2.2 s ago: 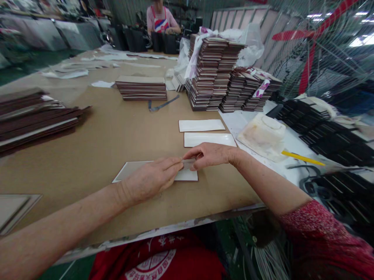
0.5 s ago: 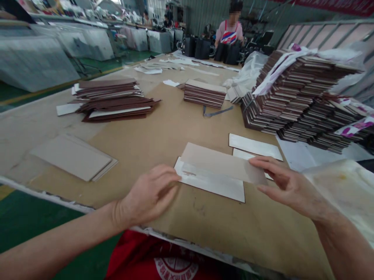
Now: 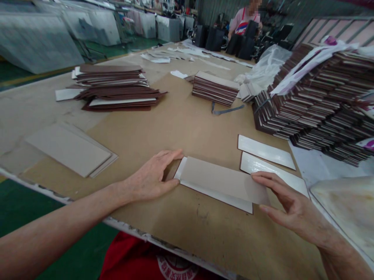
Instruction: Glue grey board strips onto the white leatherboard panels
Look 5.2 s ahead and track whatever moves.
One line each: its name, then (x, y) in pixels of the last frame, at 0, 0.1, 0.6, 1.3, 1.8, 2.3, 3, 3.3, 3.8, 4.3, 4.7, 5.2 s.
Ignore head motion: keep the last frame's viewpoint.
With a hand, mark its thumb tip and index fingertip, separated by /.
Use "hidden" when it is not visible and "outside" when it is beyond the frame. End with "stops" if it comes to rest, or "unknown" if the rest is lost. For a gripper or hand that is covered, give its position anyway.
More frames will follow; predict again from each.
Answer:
grey board strip: (222, 180) (221, 180) (218, 184) (216, 184) (213, 182) (210, 181) stops
white leatherboard panel: (213, 189) (212, 188) (212, 186) (212, 186) (211, 184) stops
left hand: (175, 178)/(184, 151) (175, 178)/(184, 153) (176, 178)/(184, 155) (177, 176)/(184, 156) (177, 177)/(186, 160) (179, 178)/(184, 168) (177, 180)/(183, 168) (178, 179)/(183, 168) (178, 180)/(182, 168) (179, 183)/(185, 172) (189, 208)/(196, 179) (174, 193)/(184, 169)
right hand: (258, 203)/(253, 178) (256, 204)/(250, 179) (252, 202)/(244, 178) (251, 204)/(242, 180) (251, 204)/(241, 181) (247, 208)/(239, 184) (245, 210)/(238, 187) (244, 211)/(238, 187) (245, 211)/(237, 191) (235, 213)/(233, 194) (218, 218)/(223, 186) (248, 212)/(245, 190)

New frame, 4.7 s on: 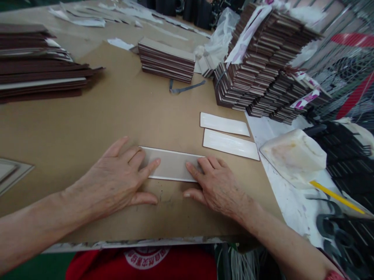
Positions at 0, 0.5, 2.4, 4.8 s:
grey board strip: (172, 165) (173, 166) (170, 54) (169, 45)
white leatherboard panel: (172, 166) (173, 166) (170, 55) hidden
white leatherboard panel: (231, 145) (231, 145) (231, 145) (240, 146)
left hand: (154, 196)/(159, 166) (134, 188)/(143, 159) (112, 37)/(132, 42) (181, 133)/(182, 128)
right hand: (182, 197)/(187, 166) (210, 183)/(207, 164) (213, 72)/(204, 68) (277, 156)/(264, 157)

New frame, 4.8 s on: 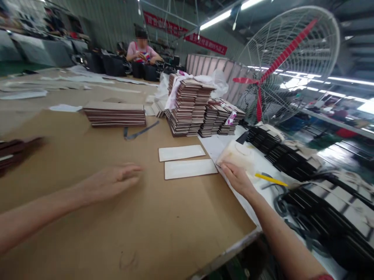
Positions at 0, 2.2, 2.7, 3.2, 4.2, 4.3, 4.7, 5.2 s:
white leatherboard panel: (191, 168) (117, 233) (117, 233) (117, 233) (127, 226) (130, 231) (129, 232) (133, 228)
grey board strip: hidden hidden hidden outside (128, 196) (127, 203) (129, 222) (118, 229)

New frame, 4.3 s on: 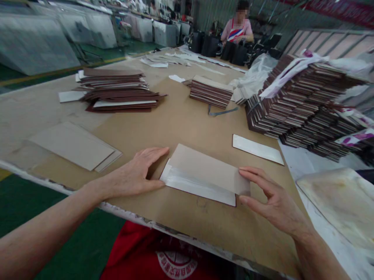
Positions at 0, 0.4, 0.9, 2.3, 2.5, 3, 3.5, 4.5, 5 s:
white leatherboard panel: (198, 187) (198, 187) (199, 186) (191, 182) (189, 182) (189, 181) (190, 182) (191, 182) (204, 137)
grey board strip: (209, 167) (202, 179) (198, 179) (196, 179) (196, 179) (196, 179) (197, 179) (199, 183) (210, 131)
left hand: (164, 181)/(169, 150) (165, 183)/(171, 153) (166, 181)/(172, 155) (164, 180)/(171, 164) (163, 179)/(171, 163) (163, 179)/(170, 165) (171, 198)/(179, 179) (159, 197)/(176, 176) unknown
right hand: (241, 193)/(238, 173) (236, 195)/(229, 176) (231, 195)/(225, 177) (227, 199)/(221, 179) (227, 201)/(221, 180) (230, 203)/(221, 185) (207, 216)/(211, 183) (222, 219)/(223, 187) unknown

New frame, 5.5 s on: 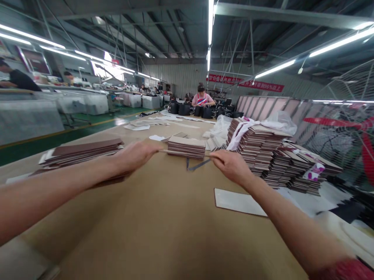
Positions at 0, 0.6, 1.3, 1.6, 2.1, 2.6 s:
white leatherboard panel: (187, 155) (188, 141) (187, 142) (186, 142) (184, 141) hidden
grey board strip: (187, 153) (188, 140) (187, 140) (186, 141) (184, 140) (190, 144)
left hand: (154, 151)/(164, 151) (170, 140)/(176, 139) (176, 137)/(174, 133) (179, 139)/(177, 138) unknown
right hand: (213, 158)/(209, 158) (207, 144)/(202, 143) (201, 140)/(199, 138) (193, 143)/(193, 145) (192, 142)/(193, 142) (245, 190)/(240, 188)

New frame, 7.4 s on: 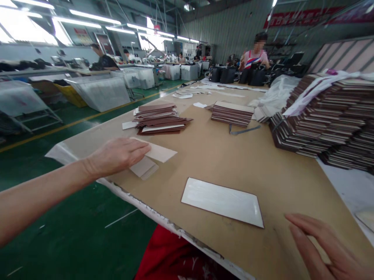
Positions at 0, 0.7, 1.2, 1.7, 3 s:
grey board strip: (153, 150) (226, 182) (227, 189) (225, 199) (220, 199)
left hand: (140, 152)/(149, 149) (199, 187)/(209, 168) (185, 188)/(192, 166) (185, 198)/(190, 174) (186, 199)/(191, 177)
right hand: (293, 233)/(284, 219) (257, 214)/(250, 191) (272, 218)/(261, 192) (268, 215)/(254, 189) (260, 216)/(246, 194)

